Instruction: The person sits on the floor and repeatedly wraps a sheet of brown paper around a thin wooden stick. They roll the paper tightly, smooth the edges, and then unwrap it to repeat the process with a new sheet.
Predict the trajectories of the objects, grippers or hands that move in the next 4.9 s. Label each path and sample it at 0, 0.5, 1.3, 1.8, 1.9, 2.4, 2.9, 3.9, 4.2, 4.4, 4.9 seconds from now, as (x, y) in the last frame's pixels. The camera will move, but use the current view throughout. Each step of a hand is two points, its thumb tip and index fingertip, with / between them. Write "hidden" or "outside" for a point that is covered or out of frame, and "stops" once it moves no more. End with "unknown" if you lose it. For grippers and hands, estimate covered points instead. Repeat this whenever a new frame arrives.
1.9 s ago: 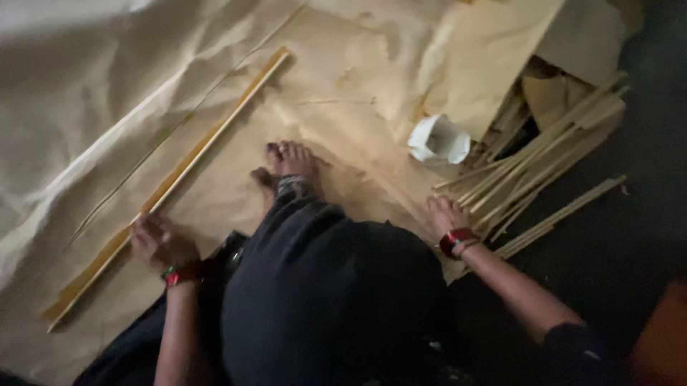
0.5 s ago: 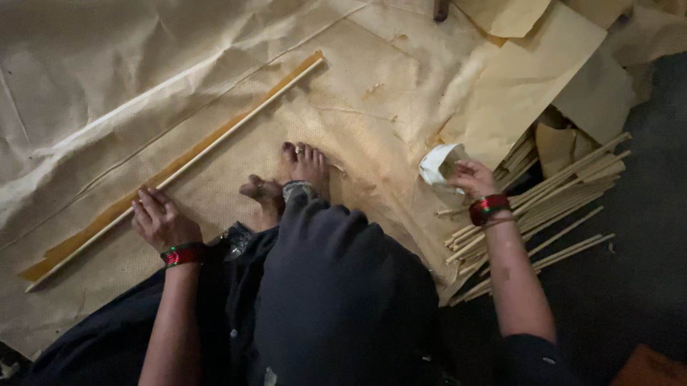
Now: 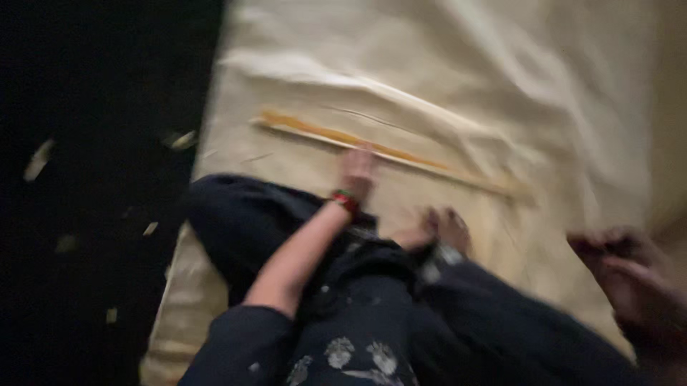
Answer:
thin rolled brown paper stick: (384, 155) (403, 147) (402, 145) (404, 145) (404, 144) (405, 143) (404, 143) (395, 144) (397, 144) (395, 145) (389, 155)
left hand: (377, 161)/(373, 135) (394, 160)/(392, 135) (404, 160)/(398, 137) (412, 161)/(412, 139) (410, 161)/(411, 139) (410, 160)/(409, 138) (411, 162)/(411, 140) (410, 159)/(408, 140) (410, 159)/(404, 146) (405, 158)/(404, 143) (390, 158)/(386, 139)
right hand: (598, 257)/(594, 235) (315, 94)/(285, 94) (319, 99)/(293, 105) (324, 96)/(296, 101) (323, 99)/(297, 105) (324, 95)/(295, 100) (311, 86)/(287, 89) (347, 108)/(316, 106) (350, 123)/(320, 120) (351, 125)/(327, 119) (468, 147)/(448, 140)

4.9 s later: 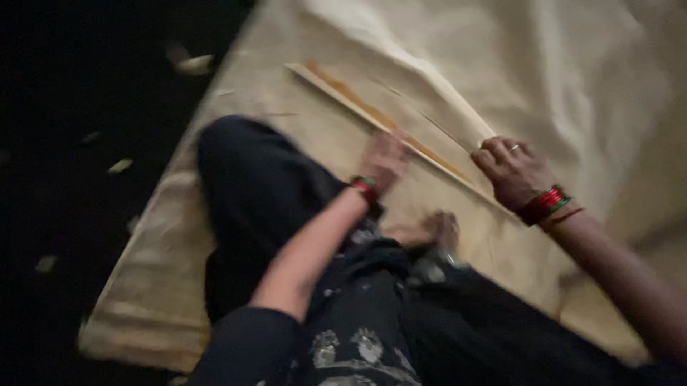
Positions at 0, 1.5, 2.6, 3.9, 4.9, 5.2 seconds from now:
thin rolled brown paper stick: (406, 146) (412, 152) (402, 151) (401, 154) (373, 146) (386, 151)
left hand: (406, 149)/(408, 128) (395, 156)/(409, 135) (391, 164)/(408, 144) (382, 163)/(398, 142) (343, 151)/(358, 139) (348, 149)/(370, 139)
right hand: (492, 166)/(475, 153) (440, 171)/(434, 154) (403, 135)/(386, 131) (462, 182)/(439, 173) (432, 358)/(438, 361) (426, 336)/(431, 344)

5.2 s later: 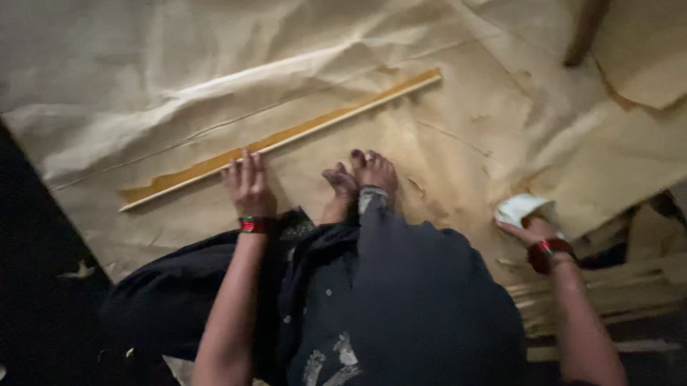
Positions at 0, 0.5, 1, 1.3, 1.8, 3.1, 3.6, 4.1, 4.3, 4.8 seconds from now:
left hand: (254, 174)/(257, 151) (261, 175)/(264, 147) (266, 176)/(267, 144) (266, 171)/(267, 142) (268, 168)/(268, 141) (267, 175)/(269, 147) stops
right hand: (497, 224)/(517, 221) (490, 167)/(489, 158) (377, 123)/(379, 94) (366, 129)/(367, 97) (394, 113)/(401, 82) (418, 102)/(428, 74) (455, 90)/(441, 67) (467, 72)/(433, 73) (486, 66)/(448, 66) (448, 77)/(421, 74)

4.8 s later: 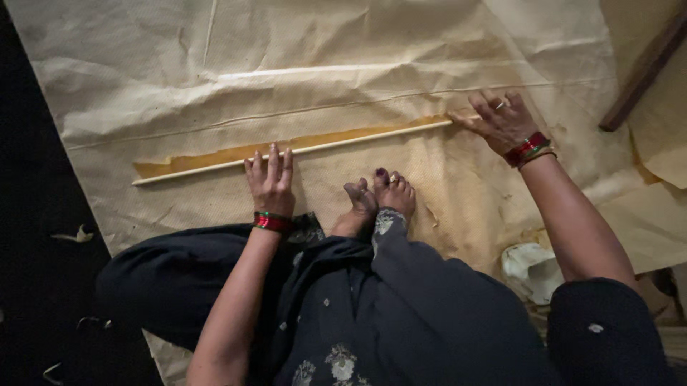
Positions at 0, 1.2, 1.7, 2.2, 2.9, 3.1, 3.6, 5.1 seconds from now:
thin rolled brown paper stick: (306, 149) (325, 126) (306, 92) (302, 33) (317, 178) (313, 163) (312, 104) (314, 186)
left hand: (279, 173)/(288, 147) (291, 130)/(269, 97) (268, 80)/(236, 53) outside (280, 183)/(275, 174) (262, 160)/(237, 136) (237, 75)/(215, 61) (265, 185)/(222, 168)
right hand: (478, 116)/(453, 108) (329, 100)/(355, 65) (300, 57)/(319, 15) outside (397, 172)/(415, 135) (385, 146)/(409, 109) (398, 38)/outside (401, 184)/(430, 153)

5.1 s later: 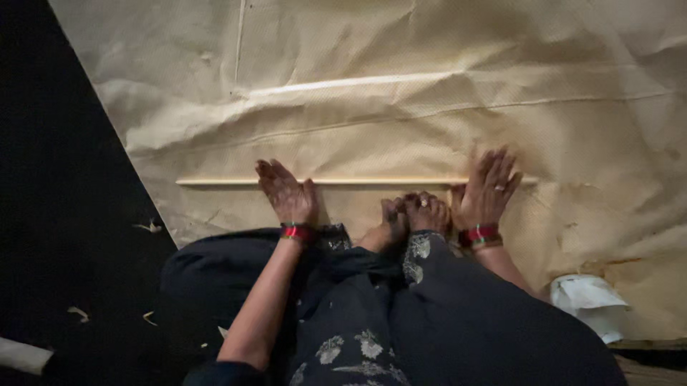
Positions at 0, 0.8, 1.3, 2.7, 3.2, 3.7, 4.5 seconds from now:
thin rolled brown paper stick: (357, 181) (363, 171) (368, 123) (362, 140) (351, 127) (356, 141) (365, 125)
left hand: (308, 178)/(268, 161) (324, 176)/(297, 149) (327, 54)/(297, 22) (315, 141)/(275, 124) (379, 93)/(355, 63) (368, 136)/(339, 101) (343, 79)/(315, 49)
right hand: (455, 180)/(494, 149) (466, 173)/(507, 148) (474, 89)/(522, 45) (446, 128)/(500, 84) (438, 100)/(477, 61) (427, 144)/(480, 97) (453, 109)/(501, 66)

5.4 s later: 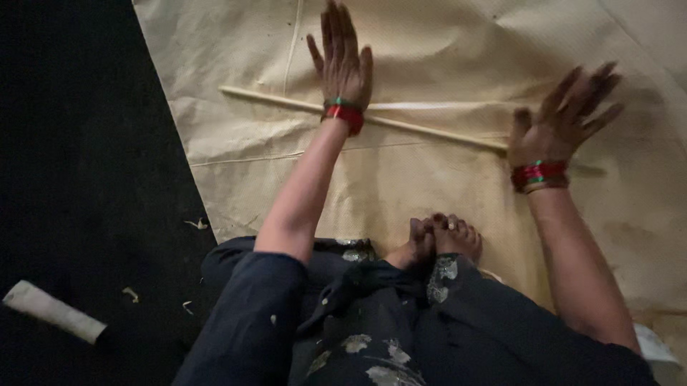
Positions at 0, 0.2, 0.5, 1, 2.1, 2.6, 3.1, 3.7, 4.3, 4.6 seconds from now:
thin rolled brown paper stick: (410, 128) (405, 156) (403, 181) (388, 145) (391, 133) (392, 184) (388, 135) (396, 189) (394, 154) (389, 183)
left hand: (368, 52)/(339, 18) (367, 137)/(347, 100) (334, 178)/(322, 171) (295, 94)/(258, 71) (334, 64)/(300, 40) (332, 190)/(320, 183) (284, 98)/(243, 78) (398, 186)/(374, 159) (394, 116)/(371, 88) (338, 185)/(316, 164)
right hand: (515, 117)/(573, 80) (474, 176)/(545, 153) (496, 193)/(535, 160) (497, 91)/(538, 46) (495, 86)/(541, 42) (452, 213)/(465, 174) (418, 91)/(439, 38) (489, 187)/(525, 153) (492, 136)/(544, 88) (502, 196)/(549, 166)

